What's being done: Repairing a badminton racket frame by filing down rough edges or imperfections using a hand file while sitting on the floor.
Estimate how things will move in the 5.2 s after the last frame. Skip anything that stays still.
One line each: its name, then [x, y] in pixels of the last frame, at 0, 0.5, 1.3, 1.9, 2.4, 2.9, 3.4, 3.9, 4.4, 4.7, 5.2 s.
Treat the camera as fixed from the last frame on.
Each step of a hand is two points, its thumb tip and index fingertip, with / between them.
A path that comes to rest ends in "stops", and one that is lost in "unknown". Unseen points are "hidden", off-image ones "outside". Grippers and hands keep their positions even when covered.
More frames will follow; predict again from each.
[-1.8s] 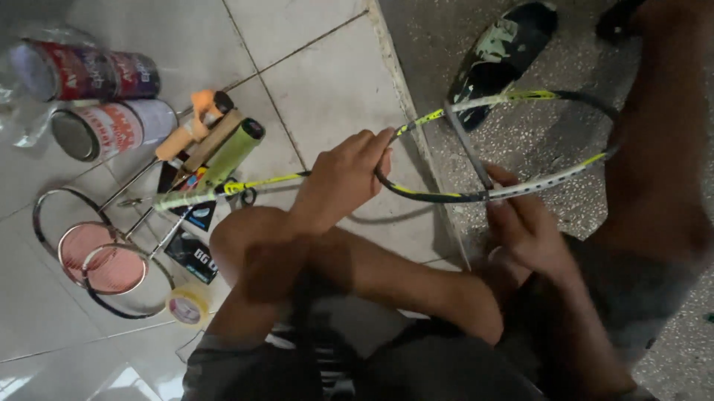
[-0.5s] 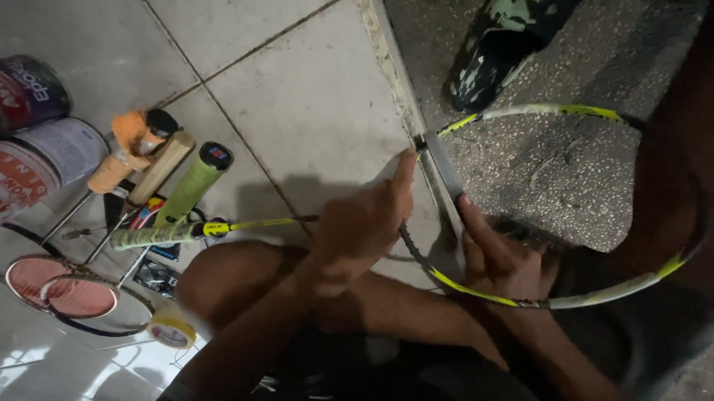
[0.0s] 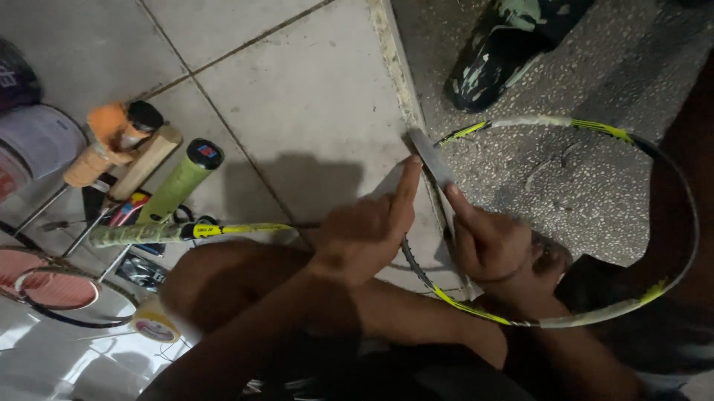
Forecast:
yellow and black unstrung badminton racket: [403, 236] [405, 238] [397, 240] [391, 237] [368, 217] [369, 213] [368, 213] [358, 206] [354, 191] [348, 186] [355, 183]
flat metal file with dark blue handle: [442, 176] [468, 174] [472, 158] [412, 139] [452, 179] [393, 102] [427, 160] [442, 164] [408, 138] [411, 154] [408, 113]
left hand: [404, 211]/[418, 158] [412, 211]/[424, 155] [402, 210]/[411, 161] [395, 209]/[408, 158] [386, 182]/[390, 129] [381, 192]/[390, 127] [370, 210]/[391, 130] [377, 163]/[389, 133] [370, 157]/[389, 132] [370, 153]/[386, 128] [373, 161]/[385, 127]
right hand: [468, 219]/[451, 185] [492, 228]/[485, 188] [485, 224]/[486, 181] [449, 198]/[428, 160] [474, 235]/[467, 193] [434, 174]/[414, 129] [454, 217]/[439, 170] [468, 230]/[461, 187] [417, 211]/[423, 164] [427, 216]/[427, 165] [429, 206]/[418, 165]

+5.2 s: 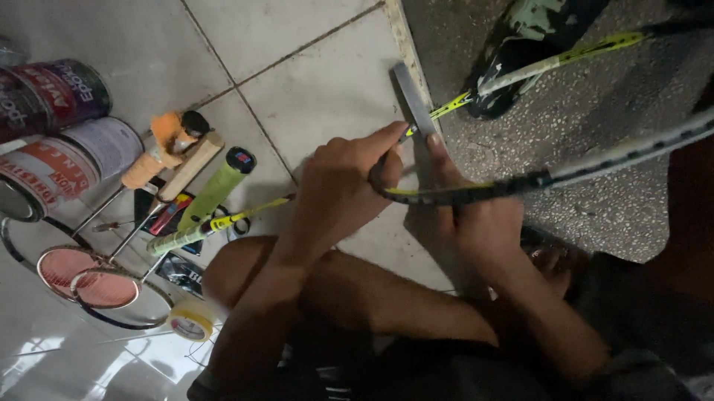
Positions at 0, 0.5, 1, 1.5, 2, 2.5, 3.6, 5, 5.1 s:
yellow and black unstrung badminton racket: [375, 178] [379, 189] [371, 175] [363, 147] [373, 147] [385, 153] [378, 128] [386, 149] [386, 154]
flat metal file with dark blue handle: [422, 117] [424, 138] [429, 159] [439, 151] [457, 63] [466, 58] [447, 82] [483, 153] [452, 181]
left hand: [391, 157]/[401, 128] [392, 161]/[403, 126] [393, 154]/[410, 132] [383, 136]/[375, 170] [395, 145]/[384, 175] [401, 148]/[403, 167] [405, 135]/[417, 135] [408, 146]/[409, 143] [402, 151]/[411, 139]
right hand: [444, 203]/[432, 165] [441, 202]/[432, 156] [440, 217]/[431, 181] [452, 215]/[448, 165] [457, 117]/[466, 109] [450, 106]/[468, 106] [437, 130]/[444, 126] [484, 195]/[495, 147] [474, 221]/[472, 169]

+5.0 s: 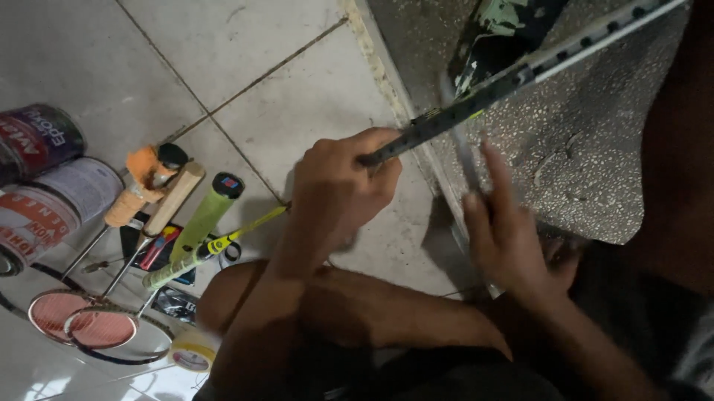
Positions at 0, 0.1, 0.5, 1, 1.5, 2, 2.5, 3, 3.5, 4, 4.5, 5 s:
yellow and black unstrung badminton racket: [367, 160] [368, 164] [365, 173] [366, 174] [370, 179] [383, 193] [369, 167] [352, 249] outside outside outside outside
flat metal file with dark blue handle: [465, 154] [437, 185] [425, 170] [433, 183] [426, 172] [435, 175] [424, 246] [397, 361] stops
left hand: [389, 155]/[389, 151] [384, 160]/[391, 146] [387, 154]/[400, 135] [390, 159]/[403, 138] [391, 162]/[402, 138] [394, 166]/[401, 138] [395, 165]/[396, 149] [403, 264]/[400, 256] outside outside outside outside
right hand: [470, 196]/[476, 147] [463, 224]/[456, 171] [448, 222]/[436, 178] [447, 230]/[438, 185] [444, 225]/[435, 179] [447, 228]/[438, 186] [443, 276]/[454, 243] [476, 266]/[499, 260] outside outside outside outside

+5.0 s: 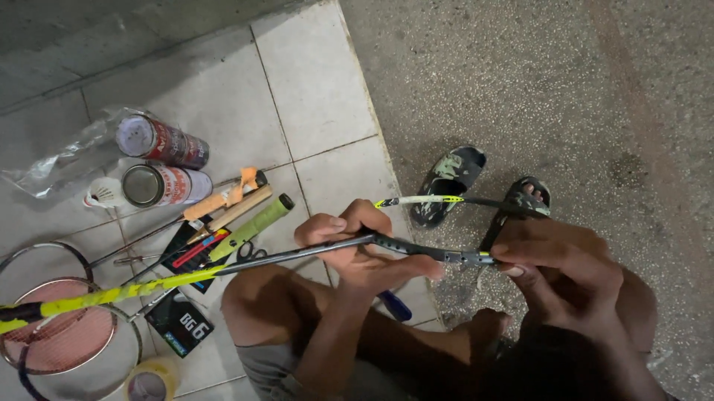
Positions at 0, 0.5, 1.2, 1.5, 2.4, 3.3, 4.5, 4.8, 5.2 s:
yellow and black unstrung badminton racket: [373, 238] [370, 238] [370, 240] [374, 241] [400, 225] [403, 234] [364, 214] [343, 208] [338, 210]
flat metal file with dark blue handle: [387, 299] [387, 299] [387, 299] [387, 299] [387, 299] [387, 299] [387, 299] [367, 274] [414, 301]
left hand: [437, 274]/[343, 231] [436, 265]/[344, 232] [435, 261]/[350, 233] [436, 256]/[353, 234] [433, 222]/[396, 201] [441, 234]/[400, 211] [409, 208]/[406, 190] [379, 199]/[382, 183] [374, 197]/[370, 185]
right hand: [505, 268]/[495, 256] [507, 265]/[496, 252] [504, 263]/[495, 250] [508, 263]/[498, 250] [499, 220]/[505, 213] [502, 219]/[520, 223] [423, 250]/[425, 236] [379, 302]/[386, 283] [439, 330]/[438, 316]

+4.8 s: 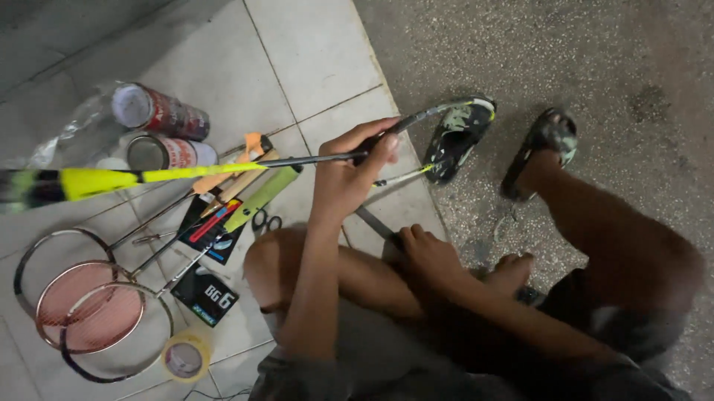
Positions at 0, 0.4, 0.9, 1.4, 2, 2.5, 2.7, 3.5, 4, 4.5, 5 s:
yellow and black unstrung badminton racket: [359, 155] [353, 161] [405, 199] [427, 226] [405, 228] [399, 233] [393, 231] [390, 252] [384, 261] [384, 270] [386, 274]
flat metal file with dark blue handle: [385, 232] [433, 255] [582, 218] [554, 176] [526, 154] [494, 224] [482, 241] [486, 223] [444, 197] [475, 277] [474, 224]
left hand: [397, 141]/[398, 124] [389, 143]/[384, 131] [445, 191]/[449, 177] [434, 236]/[455, 204] [447, 208]/[458, 217] [455, 216]/[430, 241] [452, 220]/[424, 239] [449, 240]/[421, 251] [450, 252]/[422, 258] [450, 257]/[422, 260] [450, 261]/[424, 270]
right hand: [399, 259]/[405, 240] [463, 280]/[461, 267] [558, 275]/[554, 268] [506, 217]/[525, 199] [485, 199]/[496, 206] [509, 303]/[508, 261] [503, 319]/[498, 281] [507, 307]/[506, 263] [470, 279]/[464, 230] [501, 358]/[499, 317] [495, 305]/[491, 263]

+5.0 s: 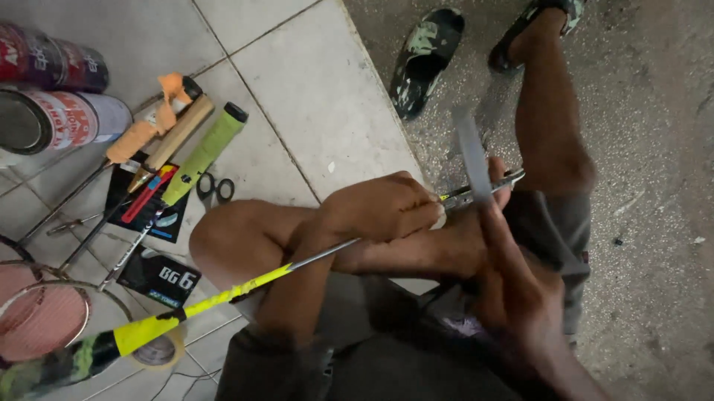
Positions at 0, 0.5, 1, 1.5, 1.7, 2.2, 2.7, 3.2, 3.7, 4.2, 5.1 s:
yellow and black unstrung badminton racket: [366, 236] [365, 246] [379, 257] [360, 247] [356, 241] [362, 242] [363, 238] [360, 237] [353, 234] [359, 238] [361, 241]
flat metal file with dark blue handle: [477, 173] [434, 166] [524, 212] [509, 240] [474, 235] [428, 172] [508, 148] [493, 154] [441, 203] [503, 176] [481, 211]
left hand: [437, 213]/[408, 226] [431, 217]/[405, 224] [435, 229]/[434, 246] [426, 223]/[393, 229] [419, 217]/[388, 222] [430, 220]/[399, 228] [429, 213]/[400, 222] [429, 209]/[403, 219] [419, 201]/[393, 212] [428, 211]/[403, 219] [426, 218]/[407, 225]
right hand: [491, 255]/[487, 212] [459, 246]/[450, 200] [526, 285]/[545, 252] [526, 313]/[526, 274] [503, 310]/[495, 271] [454, 248]/[446, 201] [482, 205]/[504, 173] [495, 225]/[516, 172] [469, 273]/[457, 229] [497, 262]/[516, 213] [504, 270]/[498, 238]

